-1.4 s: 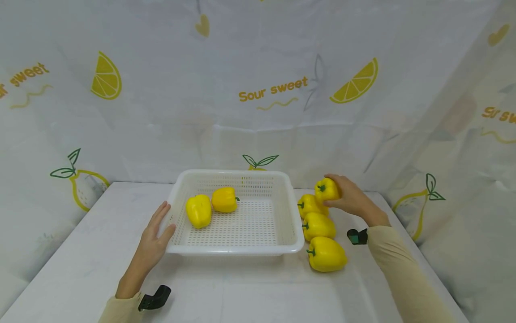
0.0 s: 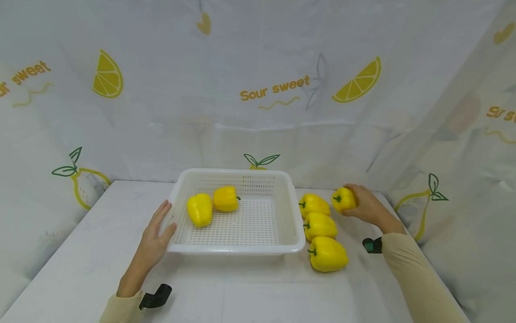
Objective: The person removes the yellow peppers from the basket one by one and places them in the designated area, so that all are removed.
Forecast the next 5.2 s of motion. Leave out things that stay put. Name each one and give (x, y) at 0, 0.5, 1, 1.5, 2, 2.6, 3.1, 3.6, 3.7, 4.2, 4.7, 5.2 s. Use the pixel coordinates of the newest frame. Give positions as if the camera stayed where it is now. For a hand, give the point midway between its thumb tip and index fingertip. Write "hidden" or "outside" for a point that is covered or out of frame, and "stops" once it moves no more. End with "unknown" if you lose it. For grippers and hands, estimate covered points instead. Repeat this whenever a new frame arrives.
yellow bell pepper: (344, 200) (344, 203) (342, 207) (341, 208) (341, 209) (346, 212) stops
right hand: (350, 200) (350, 203) (349, 206) (348, 208) (348, 209) (345, 205) (344, 200) (339, 193) (337, 192) (329, 187) (320, 183) (308, 181)

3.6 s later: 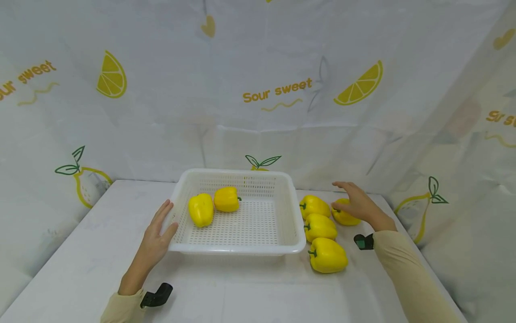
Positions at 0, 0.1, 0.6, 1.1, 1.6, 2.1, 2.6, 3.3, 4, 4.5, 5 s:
right hand: (339, 195) (338, 194) (330, 189) (320, 185) (309, 182) (299, 180) (288, 179) (274, 179) (259, 183) (250, 185) (243, 187)

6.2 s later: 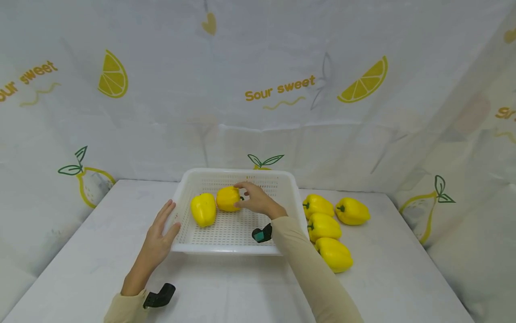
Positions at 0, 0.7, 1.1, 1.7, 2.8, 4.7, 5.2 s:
yellow bell pepper: (229, 199) (229, 199) (230, 200) (230, 201) (235, 203) (242, 207) (241, 205)
right hand: (239, 196) (239, 196) (239, 198) (239, 199) (239, 202) (243, 210) (242, 208)

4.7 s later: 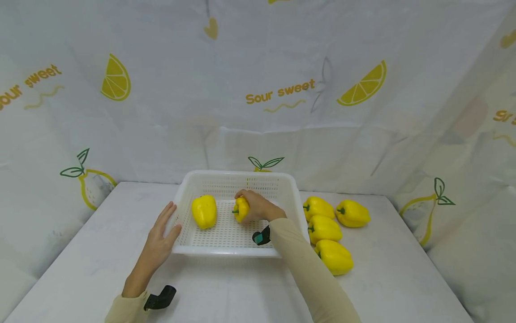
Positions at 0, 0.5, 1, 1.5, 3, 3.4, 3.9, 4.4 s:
yellow bell pepper: (243, 209) (242, 207) (240, 203) (240, 199) (261, 194) (266, 195) (274, 198) (287, 204)
right hand: (243, 212) (242, 210) (240, 206) (241, 201) (261, 196) (266, 197) (274, 200) (288, 205)

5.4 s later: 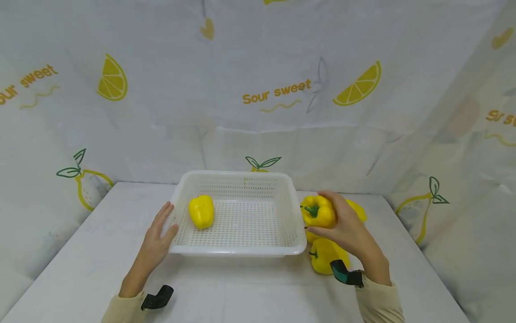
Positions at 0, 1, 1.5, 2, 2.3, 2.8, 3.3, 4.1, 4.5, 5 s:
yellow bell pepper: (318, 213) (340, 219) (348, 220) (352, 222) (356, 225) (357, 228) stops
right hand: (320, 212) (339, 218) (351, 219) (357, 221) (360, 224) (361, 228) stops

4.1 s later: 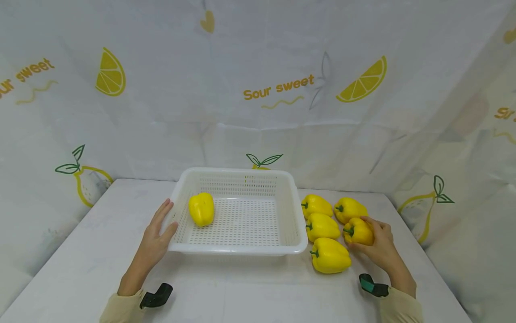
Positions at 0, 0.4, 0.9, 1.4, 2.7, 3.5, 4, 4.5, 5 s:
right hand: (363, 233) (363, 232) (363, 231) (364, 227) (350, 218) (340, 220) (329, 220) (309, 215) (288, 207)

